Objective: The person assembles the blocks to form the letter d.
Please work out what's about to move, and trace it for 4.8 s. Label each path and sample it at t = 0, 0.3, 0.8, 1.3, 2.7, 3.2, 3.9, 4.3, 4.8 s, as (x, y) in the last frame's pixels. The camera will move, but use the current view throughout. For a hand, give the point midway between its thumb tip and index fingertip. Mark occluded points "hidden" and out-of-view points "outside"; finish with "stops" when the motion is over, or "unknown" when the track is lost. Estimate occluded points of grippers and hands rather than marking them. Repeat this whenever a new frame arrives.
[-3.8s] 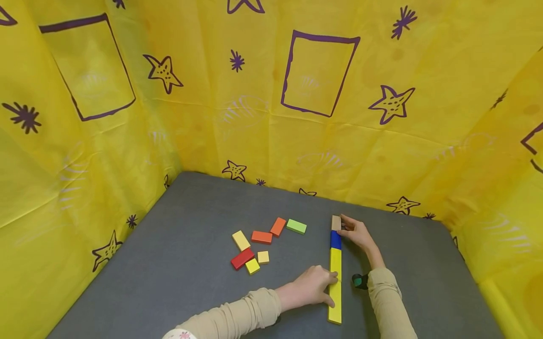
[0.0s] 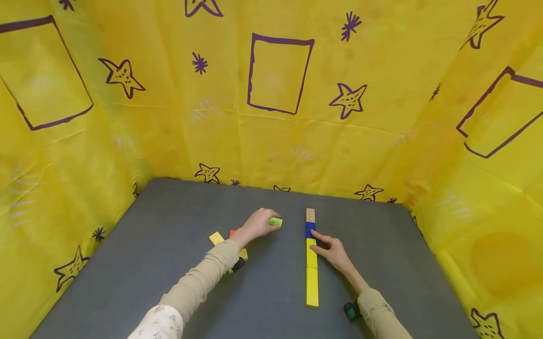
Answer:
light green block: (275, 222) (275, 222) (275, 222) (276, 223) (298, 233) stops
left hand: (277, 224) (271, 222) (269, 223) (270, 225) (291, 238) stops

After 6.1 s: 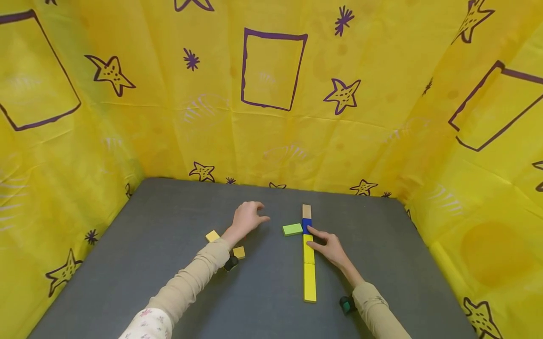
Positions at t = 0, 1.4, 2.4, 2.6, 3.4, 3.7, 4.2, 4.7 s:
orange block: hidden (255, 220) (274, 231) stops
left hand: (264, 214) (251, 226) (267, 236) (269, 238) stops

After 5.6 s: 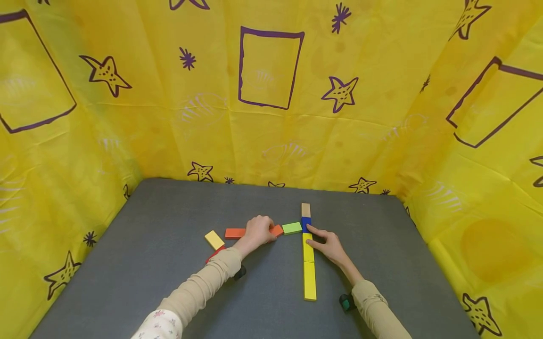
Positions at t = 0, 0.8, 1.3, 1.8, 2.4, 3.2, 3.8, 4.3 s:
left hand: (272, 236) (272, 238) (272, 237) (273, 237) (264, 225) (234, 234) stops

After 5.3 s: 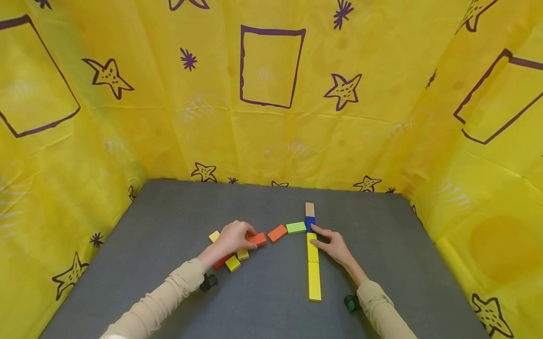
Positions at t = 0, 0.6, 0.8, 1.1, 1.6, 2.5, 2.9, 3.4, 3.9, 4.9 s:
left hand: (253, 244) (260, 250) stops

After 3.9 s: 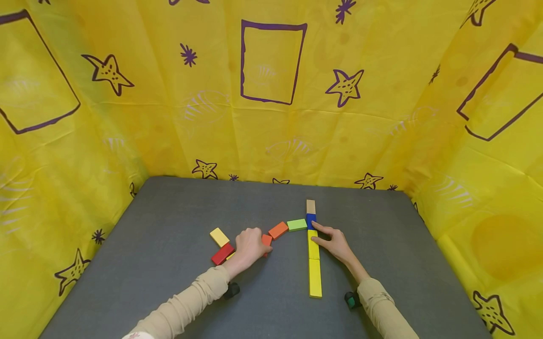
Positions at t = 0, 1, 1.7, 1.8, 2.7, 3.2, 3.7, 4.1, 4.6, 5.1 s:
pale yellow rectangular block: (219, 237) (219, 237) (219, 237) (221, 238) (221, 240) (228, 240) (250, 258) (258, 266) stops
left hand: (263, 249) (260, 247) (223, 237) (219, 240) (217, 243) (225, 244) (247, 260) (254, 269) stops

